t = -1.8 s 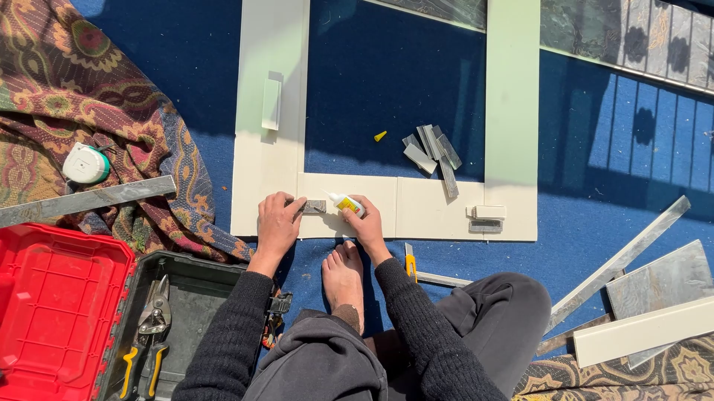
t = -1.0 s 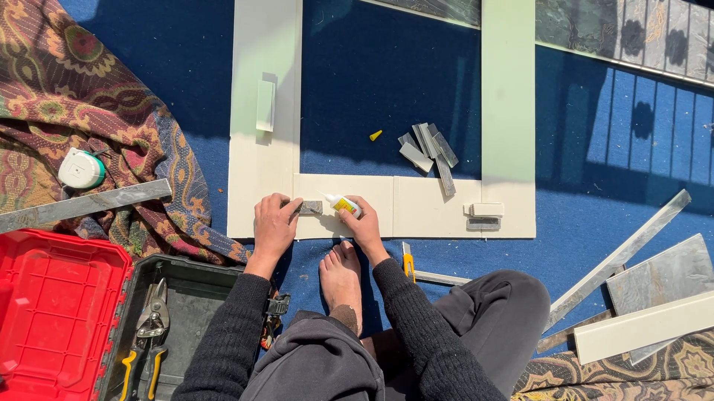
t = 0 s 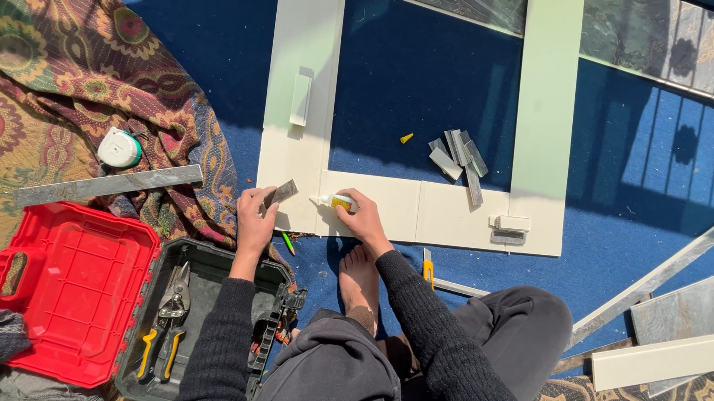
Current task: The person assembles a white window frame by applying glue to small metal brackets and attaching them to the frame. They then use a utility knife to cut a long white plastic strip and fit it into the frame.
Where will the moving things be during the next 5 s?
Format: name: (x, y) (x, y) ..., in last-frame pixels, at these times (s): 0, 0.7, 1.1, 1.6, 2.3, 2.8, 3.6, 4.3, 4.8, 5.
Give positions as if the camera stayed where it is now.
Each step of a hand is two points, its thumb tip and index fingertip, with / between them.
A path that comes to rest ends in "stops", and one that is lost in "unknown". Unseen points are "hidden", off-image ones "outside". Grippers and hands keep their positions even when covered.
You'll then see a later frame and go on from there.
white glue bottle with yellow label: (338, 202) (360, 207) (342, 201) (340, 203) (388, 198) (374, 201) (378, 203) (338, 200) (333, 198) (339, 198)
small grey marbled strip: (282, 193) (288, 194) (290, 194) (296, 195) (323, 195) (325, 199) (328, 198) (317, 196) stops
left hand: (276, 206)/(276, 189) (282, 207)/(282, 190) (284, 208)/(284, 191) (289, 208)/(289, 191) (308, 202)/(313, 193) (310, 206)/(316, 194) (306, 217)/(317, 192) (321, 232)/(326, 211) stops
right hand: (336, 207)/(337, 192) (357, 211)/(357, 198) (340, 206)/(339, 192) (337, 207)/(337, 193) (384, 198)/(389, 190) (369, 201)/(374, 190) (372, 204)/(377, 193) (333, 203)/(334, 189) (329, 203)/(329, 189) (336, 203)/(336, 190)

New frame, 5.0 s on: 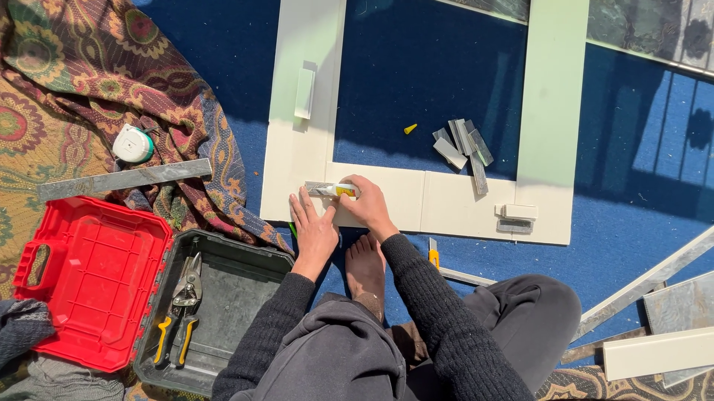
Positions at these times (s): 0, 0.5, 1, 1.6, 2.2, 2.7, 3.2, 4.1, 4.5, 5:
white glue bottle with yellow label: (344, 190) (364, 192) (396, 164) (395, 152) (395, 152) (395, 152) (395, 152) (358, 179) (338, 187) (360, 189)
small grey marbled strip: (479, 176) (479, 176) (479, 176) (466, 169) (310, 187) stops
left hand: (329, 225)/(334, 205) (326, 226)/(339, 196) (325, 228)/(338, 197) (325, 229)/(338, 199) (335, 235)/(324, 227) (330, 223)/(324, 199) (331, 227)/(331, 194) (332, 234)/(331, 195) (331, 234)/(331, 204) (333, 233)/(333, 196)
right hand: (340, 195)/(340, 183) (359, 196)/(360, 184) (393, 168)/(402, 160) (461, 184)/(468, 172) (328, 200)/(322, 189) (332, 198)/(322, 191) (383, 176)/(374, 166) (357, 185)/(355, 170) (341, 195)/(335, 180) (362, 196)/(358, 183)

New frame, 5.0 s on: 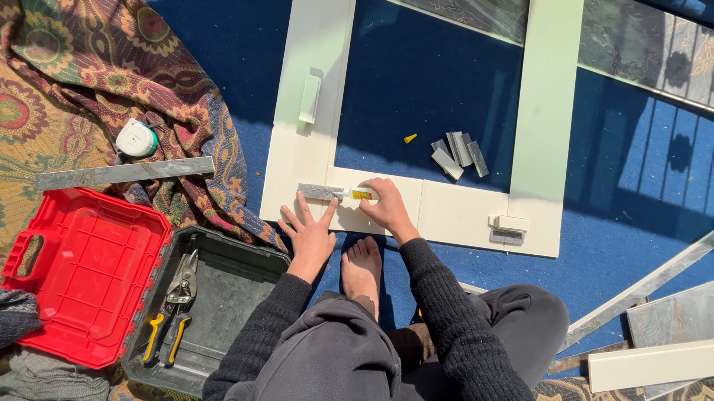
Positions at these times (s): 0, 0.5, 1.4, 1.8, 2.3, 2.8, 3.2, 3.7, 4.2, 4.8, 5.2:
white glue bottle with yellow label: (360, 194) (395, 175) (403, 171) stops
small white plastic block: (447, 164) (447, 164) (446, 163) (326, 188) (317, 191) (317, 192) (318, 193) (320, 196) (319, 195) (320, 206) (320, 202)
left hand: (331, 237)/(333, 199) (330, 237)/(335, 202) (328, 235)/(334, 201) (327, 236)/(330, 213) (327, 234)/(328, 220) (329, 236)/(333, 212) (329, 234)/(335, 214) (303, 216)/(301, 193) (318, 233)/(322, 205) (321, 235)/(323, 215) (320, 230)/(323, 217)
right hand: (362, 201)/(358, 188) (392, 183)/(399, 169) (439, 177)/(455, 163) (336, 202)/(333, 189) (334, 202)/(330, 196) (333, 202)/(330, 199) (332, 202)/(332, 202) (336, 205)/(333, 205) (345, 202)/(331, 200) (460, 165)/(470, 163) (388, 190)/(389, 179)

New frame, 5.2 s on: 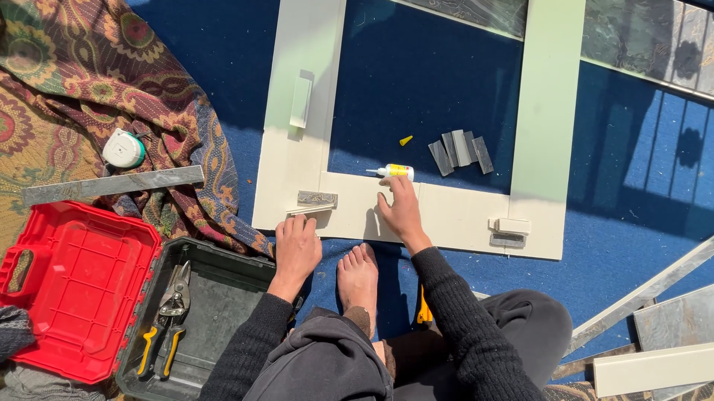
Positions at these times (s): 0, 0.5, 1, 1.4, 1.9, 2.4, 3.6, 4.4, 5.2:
white glue bottle with yellow label: (397, 172) (397, 172) (397, 172) (397, 172) (394, 171) (397, 172) (397, 172) (397, 172) (367, 185)
left hand: (311, 237)/(313, 224) (299, 225)/(290, 203) (301, 225)/(293, 200) (300, 225)/(293, 199) (299, 224)/(291, 200) (296, 223)/(289, 202) (296, 225)/(290, 204) (310, 234)/(317, 210) (302, 236)/(308, 214)
right hand: (379, 194)/(380, 183) (330, 210)/(325, 192) (331, 211)/(329, 195) (330, 211)/(329, 192) (394, 183)/(399, 162) (336, 217)/(340, 190) (335, 222)/(335, 203) (332, 221)/(335, 199) (364, 191)/(365, 175)

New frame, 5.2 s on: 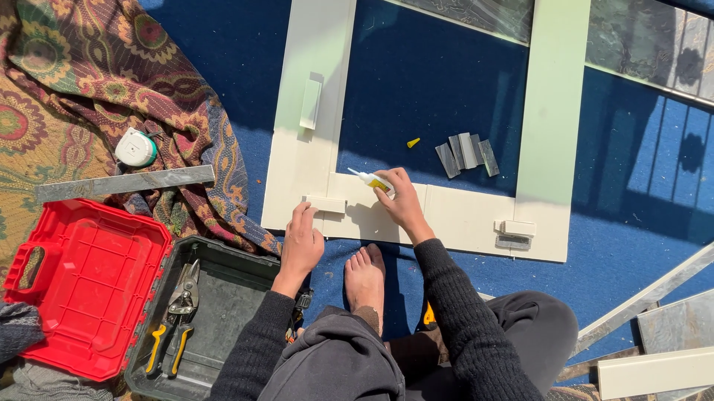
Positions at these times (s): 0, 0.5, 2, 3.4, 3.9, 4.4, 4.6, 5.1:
white glue bottle with yellow label: (377, 184) (344, 205) (446, 182) (441, 178) stops
small flat strip, grey on one side and white on the other: (489, 157) (489, 157) (489, 157) (332, 220) (330, 218) (320, 213) (314, 204) (319, 203)
left hand: (313, 233)/(318, 212) (303, 233)/(302, 208) (415, 239)/(426, 227) (334, 226)/(334, 216) (329, 219)/(331, 210) (300, 217)/(300, 206) (297, 216)/(298, 200) (306, 217)/(312, 202)
right hand: (374, 190)/(375, 174) (346, 213)/(340, 199) (463, 184)/(459, 171) (359, 223)/(344, 214) (353, 218)/(339, 211) (340, 225)/(335, 208) (336, 214)/(330, 200) (337, 216)/(331, 199)

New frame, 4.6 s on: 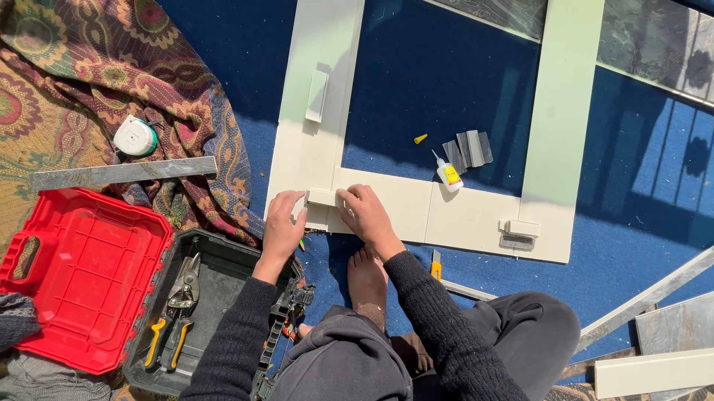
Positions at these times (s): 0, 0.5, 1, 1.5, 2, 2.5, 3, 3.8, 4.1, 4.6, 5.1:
white glue bottle with yellow label: (450, 175) (450, 175) (450, 175) (450, 175) (450, 175) (450, 175) (450, 175) (446, 175) (448, 178) (445, 174) (549, 170)
small flat strip, grey on one side and white on the other: (321, 197) (325, 197) (324, 196) (336, 200) (343, 207) (344, 201) stops
left hand: (304, 210)/(305, 193) (312, 211)/(319, 196) (323, 222)/(333, 203) (320, 220)/(333, 202) (321, 220)/(326, 198) (316, 215)/(323, 193) (324, 221)/(330, 203) (456, 206)/(455, 205) (446, 181)/(448, 180) (431, 175)/(433, 174) (433, 184)/(438, 179)
right hand: (343, 208)/(337, 193) (343, 210)/(337, 193) (342, 211)/(337, 193) (414, 221)/(407, 200) (454, 228)/(451, 205) (454, 227)/(450, 206) (472, 201)/(470, 182) (497, 200)/(492, 186) (481, 195)/(477, 184) (448, 179)/(459, 169) (547, 170)/(553, 168)

